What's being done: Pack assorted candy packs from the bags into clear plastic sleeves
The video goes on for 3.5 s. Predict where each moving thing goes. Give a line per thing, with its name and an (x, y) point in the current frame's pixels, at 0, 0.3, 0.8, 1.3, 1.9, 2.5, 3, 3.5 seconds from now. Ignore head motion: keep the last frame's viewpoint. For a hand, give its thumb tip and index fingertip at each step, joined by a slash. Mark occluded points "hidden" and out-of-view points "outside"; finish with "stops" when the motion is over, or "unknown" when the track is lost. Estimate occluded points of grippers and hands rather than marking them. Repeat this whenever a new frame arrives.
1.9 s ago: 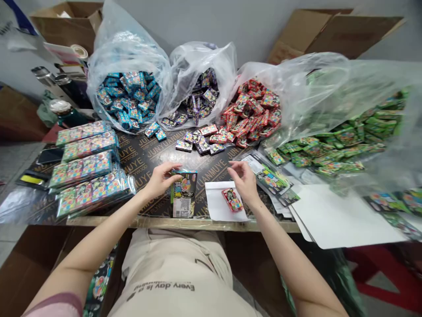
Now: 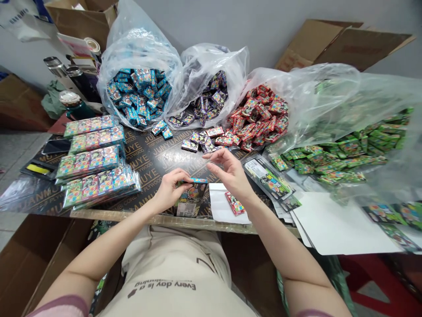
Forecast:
clear sleeve with printed card: (191, 196) (191, 197) (190, 197) (189, 197) (116, 187) (99, 185) stops
black smartphone: (57, 145) (57, 145) (57, 145) (57, 145) (57, 145) (57, 145) (41, 139) (47, 140)
left hand: (192, 184)/(193, 185) (191, 183)/(193, 184) (191, 184)/(188, 184) (193, 183)/(187, 178) (123, 194)/(135, 176) (49, 147)/(53, 138) (63, 157)/(66, 140) (47, 153)/(37, 142)
right hand: (208, 163)/(211, 161) (206, 164)/(209, 161) (191, 177)/(197, 180) (189, 180)/(196, 173) (179, 164)/(180, 161) (160, 159)/(162, 150) stops

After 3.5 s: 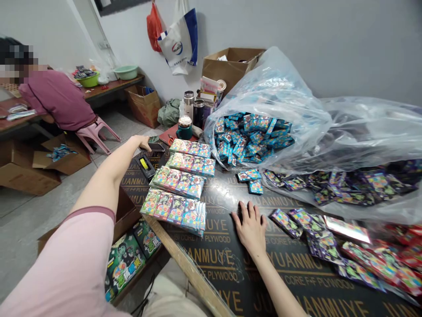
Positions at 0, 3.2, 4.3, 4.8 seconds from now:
black smartphone: (154, 143) hidden (163, 159) (163, 159)
right hand: (235, 213)/(241, 203) outside outside outside/(323, 308)

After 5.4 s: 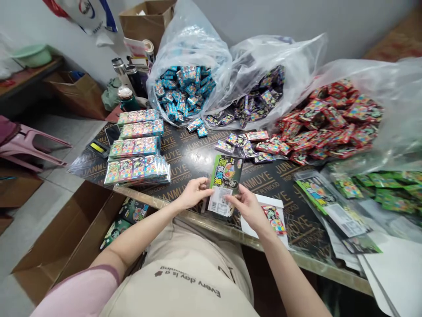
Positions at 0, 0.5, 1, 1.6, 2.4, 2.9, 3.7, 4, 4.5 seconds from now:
clear sleeve with green and black card: (224, 185) (225, 198) (232, 202) (227, 203) (214, 188) (204, 184) (208, 182) stops
blue candy pack: (202, 131) (202, 131) (202, 131) (202, 131) (202, 131) (203, 131) (244, 176) (237, 187) hidden
left hand: (219, 191)/(216, 188) (222, 183)/(223, 179) (228, 191)/(229, 190) (223, 191)/(226, 192) (205, 181)/(205, 158) (216, 205)/(222, 188) (219, 197)/(222, 168) (212, 194)/(222, 165) (212, 195)/(222, 167)
right hand: (226, 195)/(226, 185) (246, 178)/(234, 180) (246, 195)/(241, 190) (243, 194)/(237, 191) (224, 187)/(223, 175) (202, 135)/(207, 126) (241, 188)/(247, 167) (238, 197)/(241, 176) (246, 163)/(255, 150)

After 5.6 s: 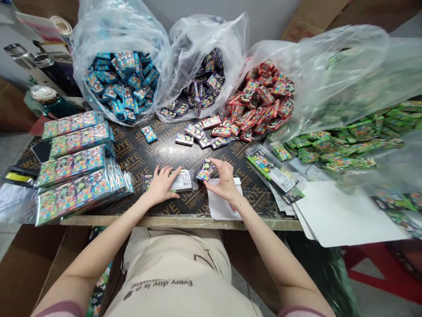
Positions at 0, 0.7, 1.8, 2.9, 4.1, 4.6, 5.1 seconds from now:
red candy pack: hidden hidden (191, 183) (206, 175) hidden hidden hidden
green candy pack: hidden hidden hidden hidden (256, 163) (199, 191) (200, 183)
left hand: (181, 193)/(182, 167) (179, 192)/(182, 165) (189, 176)/(185, 172) (182, 196)/(185, 167) (200, 180)/(197, 171) (195, 184)/(194, 179) (182, 194)/(183, 162)
right hand: (205, 181)/(207, 161) (223, 151)/(225, 142) (193, 199)/(194, 168) (202, 185)/(208, 164) (252, 168)/(265, 154) (202, 200)/(201, 173) (197, 194)/(202, 165)

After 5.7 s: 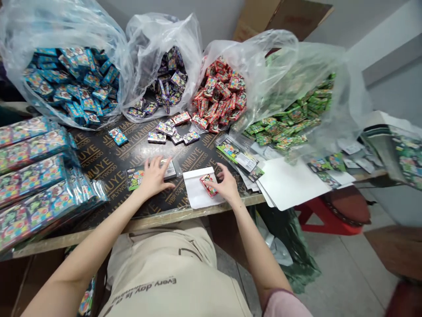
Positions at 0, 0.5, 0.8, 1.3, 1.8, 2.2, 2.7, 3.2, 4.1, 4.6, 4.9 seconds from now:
clear sleeve with green and black card: (153, 174) (156, 174) (155, 175) (180, 172) (195, 152) stops
red candy pack: (209, 185) (236, 179) stops
small white label backing sheet: (200, 189) (221, 196) (286, 229) hidden hidden hidden hidden hidden hidden hidden hidden
white label sheet: hidden hidden hidden hidden hidden hidden (253, 180) (186, 164) (180, 171) (194, 208) (202, 205)
left hand: (174, 184)/(173, 159) (205, 201)/(211, 202) (187, 198)/(192, 178) (178, 178)/(180, 162) (192, 186)/(194, 175) (196, 195)/(199, 186) (206, 195)/(205, 189) (173, 170)/(170, 166) (174, 184)/(171, 181) (183, 181)/(177, 181) (189, 180)/(184, 181)
right hand: (205, 180)/(215, 164) (236, 183)/(221, 181) (291, 221)/(287, 206) (283, 212)/(286, 212) (255, 184)/(254, 186) (253, 187)/(255, 188) (243, 188)/(240, 191) (205, 195)/(216, 177) (193, 186)/(193, 181) (205, 184)/(208, 181) (209, 179)/(210, 179)

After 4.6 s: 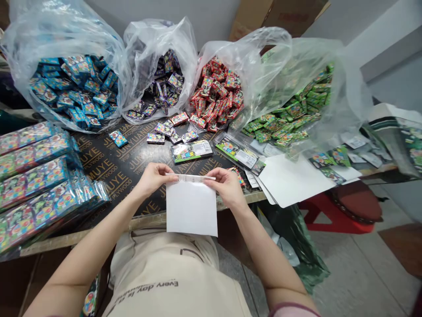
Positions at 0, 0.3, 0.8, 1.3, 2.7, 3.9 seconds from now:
clear sleeve with green and black card: (192, 151) (192, 151) (192, 151) (192, 151) (192, 151) (165, 181)
red candy pack: (237, 177) (237, 177) (237, 177) (229, 169) (218, 174) (218, 174)
white label sheet: (191, 205) (200, 203) (199, 199) (219, 184) (221, 187) (216, 190)
left hand: (180, 179)/(175, 179) (187, 178)/(182, 180) (190, 177)/(185, 179) (200, 167)/(198, 169) (201, 171)/(199, 171) (147, 168)/(154, 165)
right hand: (202, 181)/(205, 179) (207, 177)/(208, 177) (209, 174)/(210, 173) (225, 174)/(229, 162) (224, 162)/(225, 151) (183, 154)/(189, 143)

